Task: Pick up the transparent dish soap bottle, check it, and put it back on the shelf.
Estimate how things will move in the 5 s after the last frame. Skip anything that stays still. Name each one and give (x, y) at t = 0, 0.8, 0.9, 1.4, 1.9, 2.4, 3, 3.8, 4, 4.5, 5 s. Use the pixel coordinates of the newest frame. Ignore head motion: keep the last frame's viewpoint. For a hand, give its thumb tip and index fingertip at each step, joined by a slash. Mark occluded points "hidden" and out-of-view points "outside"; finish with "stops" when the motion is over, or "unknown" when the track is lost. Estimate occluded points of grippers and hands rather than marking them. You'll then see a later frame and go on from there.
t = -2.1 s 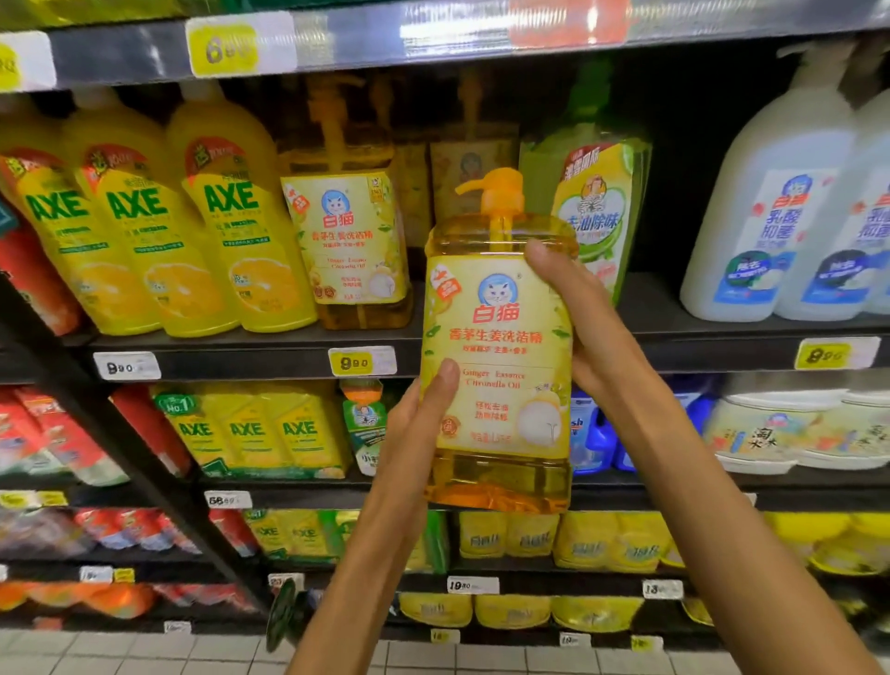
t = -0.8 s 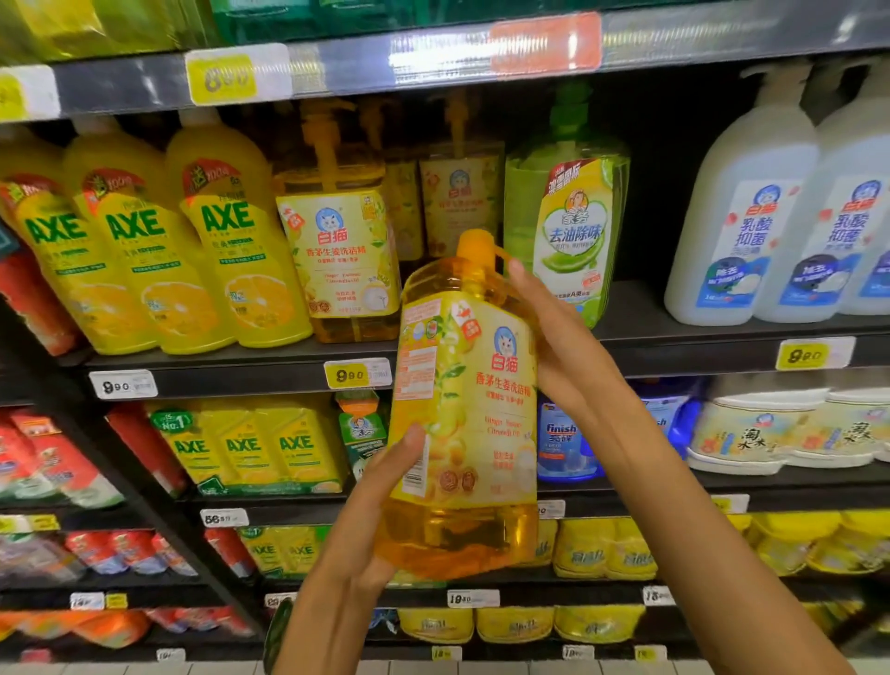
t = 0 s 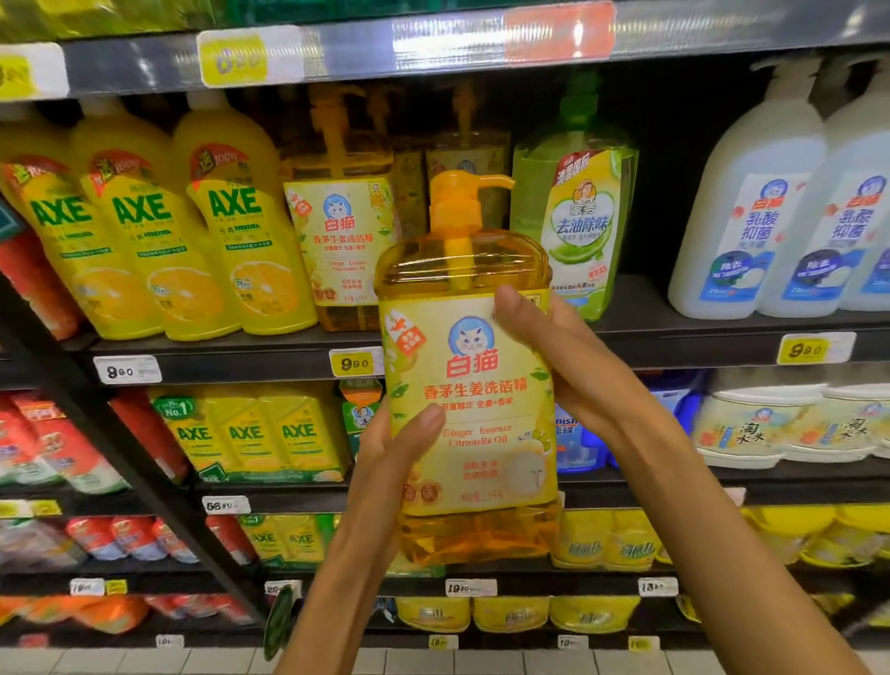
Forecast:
transparent amber dish soap pump bottle: (469, 390) (490, 384) (488, 383) (485, 392) (492, 376) (476, 387) (484, 385) (481, 363) (475, 357) (483, 340) (475, 311)
left hand: (445, 423)/(442, 378) (470, 439)/(443, 379) (461, 420)/(449, 376) (430, 405)/(471, 402) (441, 407)/(498, 415) (442, 373)/(473, 370) (434, 384)/(465, 382) (442, 372)/(466, 369) (438, 407)/(447, 372) (470, 419)/(446, 354) (465, 312)/(451, 299)
right hand: (479, 299)/(469, 280) (528, 372)/(497, 304) (508, 338)/(494, 297) (497, 295)/(490, 290) (536, 254)/(484, 274) (488, 254)/(471, 274) (492, 278)/(479, 290) (493, 272)/(476, 272) (504, 264)/(501, 241) (490, 334)/(504, 260) (490, 224)/(512, 202)

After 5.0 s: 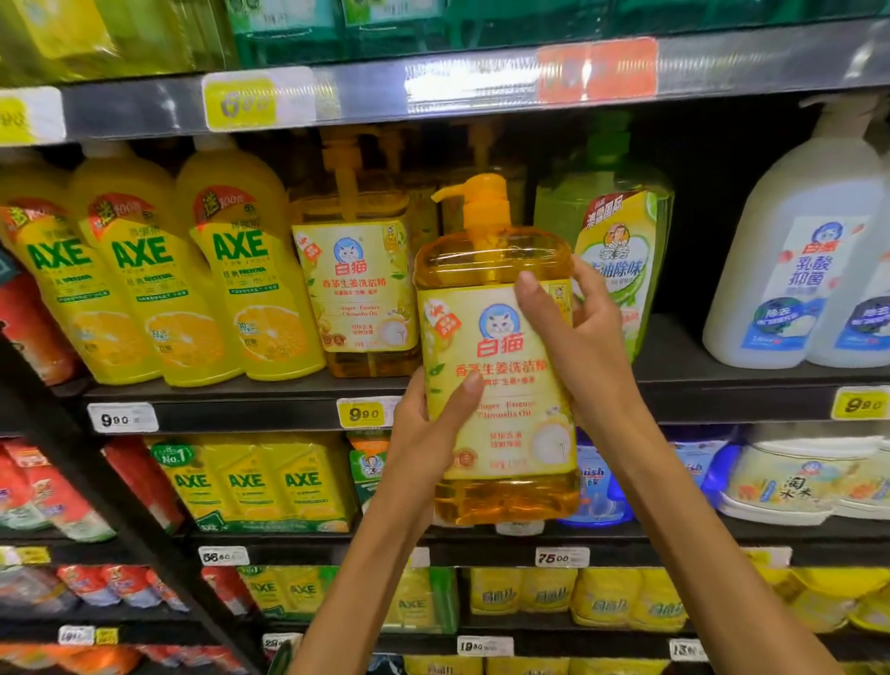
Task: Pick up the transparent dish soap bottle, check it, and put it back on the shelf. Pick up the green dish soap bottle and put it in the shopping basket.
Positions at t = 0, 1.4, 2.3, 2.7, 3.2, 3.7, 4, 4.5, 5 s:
transparent amber dish soap pump bottle: (499, 369) (476, 278) stops
green dish soap bottle: (608, 255) (608, 255) (608, 255) (601, 264) (635, 273) (683, 304) (676, 347) (689, 393) (714, 403)
left hand: (490, 376)/(471, 353) (497, 353)/(416, 296) (512, 362)/(487, 307) (595, 339)/(532, 295) (622, 326)/(541, 300) (674, 352)/(606, 308) (646, 372)/(614, 350) (637, 388)/(651, 376) (683, 398)/(667, 375)
right hand: (519, 279)/(539, 249) (486, 240)/(553, 184) (631, 257)/(682, 225) (604, 245)/(603, 237) (653, 247)/(624, 234) (716, 258)/(659, 248) (732, 272)/(679, 247) (736, 293)/(689, 274) (795, 281)/(706, 288)

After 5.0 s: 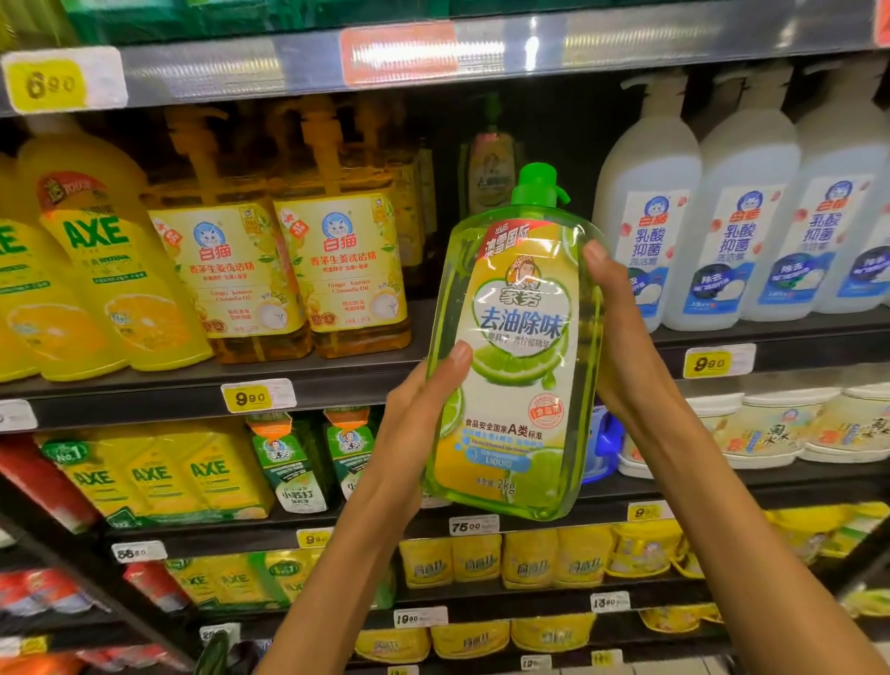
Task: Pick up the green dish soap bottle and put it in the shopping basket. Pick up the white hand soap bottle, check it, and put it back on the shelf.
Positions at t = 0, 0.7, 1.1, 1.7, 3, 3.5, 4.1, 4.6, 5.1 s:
green dish soap bottle: (516, 362) (755, 497) outside hidden hidden hidden hidden hidden hidden
left hand: (474, 358)/(492, 340) (619, 453)/(681, 498) outside unknown
right hand: (580, 248)/(539, 260) outside unknown

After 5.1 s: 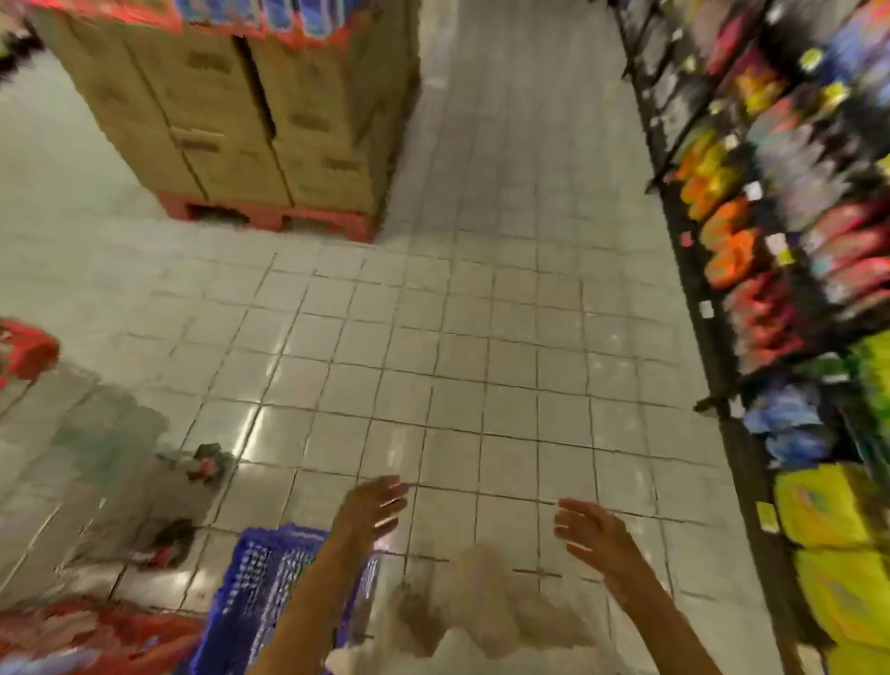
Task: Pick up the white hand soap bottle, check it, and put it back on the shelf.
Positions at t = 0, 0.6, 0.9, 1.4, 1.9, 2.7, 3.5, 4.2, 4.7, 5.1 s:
left hand: (377, 487)/(401, 481) (724, 456)/(723, 468) (816, 393)/(809, 406) outside unknown
right hand: (565, 518)/(559, 510) outside outside outside unknown

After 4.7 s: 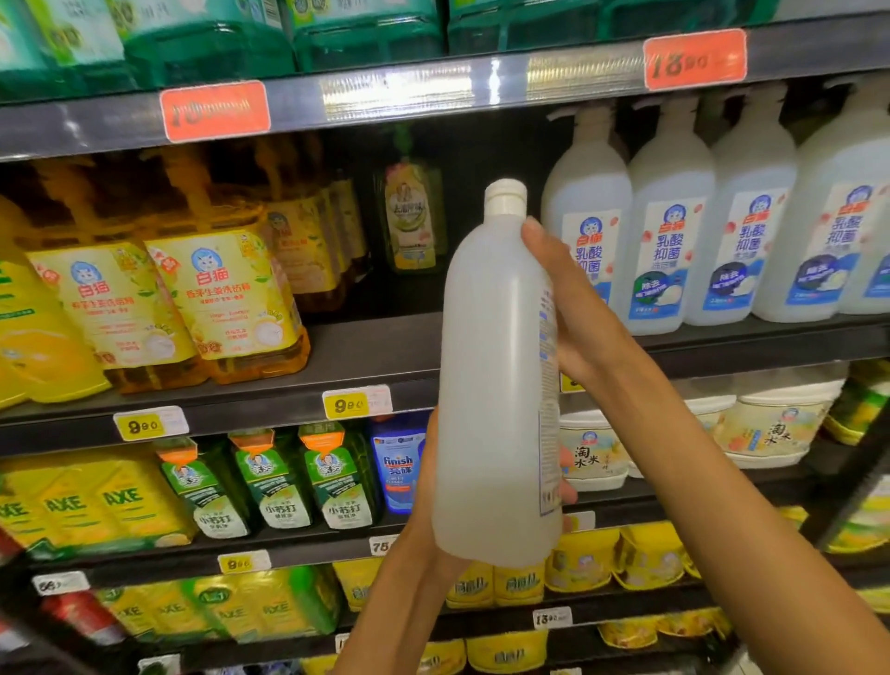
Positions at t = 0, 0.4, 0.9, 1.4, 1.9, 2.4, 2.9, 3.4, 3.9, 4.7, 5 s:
white soap pump bottle: (498, 387) (498, 378) (494, 372) (480, 353) (499, 357) (495, 369) (473, 333) (502, 343) (472, 338) (468, 256) (473, 251)
left hand: (515, 450)/(523, 444) (460, 410)/(501, 392) (451, 394)/(487, 383) (468, 396)/(488, 398) (448, 390)/(502, 385) (440, 377)/(495, 376) (469, 394)/(470, 376) (503, 421)/(466, 376) (472, 364)/(475, 362) (475, 296)/(459, 285) (487, 297)/(463, 280)
right hand: (523, 234)/(490, 236) (497, 242)/(488, 239) (498, 247)/(503, 240) (506, 211)/(465, 229) (492, 246)/(480, 258) (482, 263)/(467, 284) (474, 247)/(483, 196) (495, 349)/(505, 246) (460, 277)/(489, 249) (459, 236)/(488, 198) (464, 234)/(502, 190)

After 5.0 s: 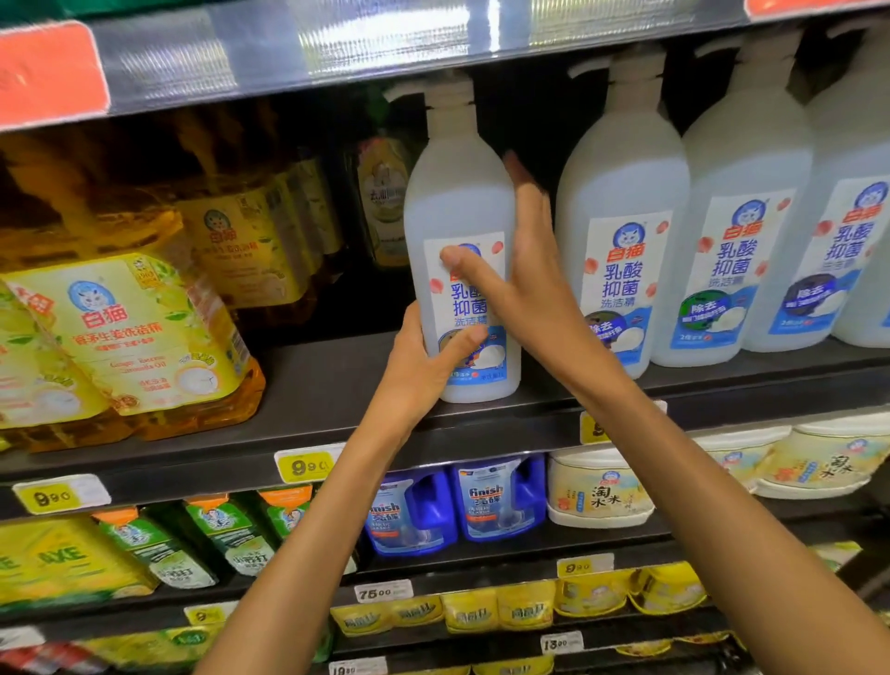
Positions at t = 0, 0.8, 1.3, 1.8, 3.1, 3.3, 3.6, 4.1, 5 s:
white soap pump bottle: (622, 244) (622, 244) (643, 249) (672, 278) (757, 428) (715, 406) (734, 431) (730, 362) (720, 389)
left hand: (483, 330)/(453, 296) (479, 332)/(400, 270) (569, 280)/(469, 230) (648, 352)/(597, 263) (620, 470)/(684, 429) (606, 444)/(641, 401) (629, 464)/(677, 508) (727, 456)/(653, 403) (639, 417)/(696, 415)
right hand: (449, 246)/(501, 181) (619, 159)/(670, 112) (561, 151)/(658, 174) (640, 187)/(659, 150) (776, 188)/(771, 217) (746, 234)/(684, 201) outside/(728, 249) (796, 198)/(697, 204) (801, 162)/(718, 206)

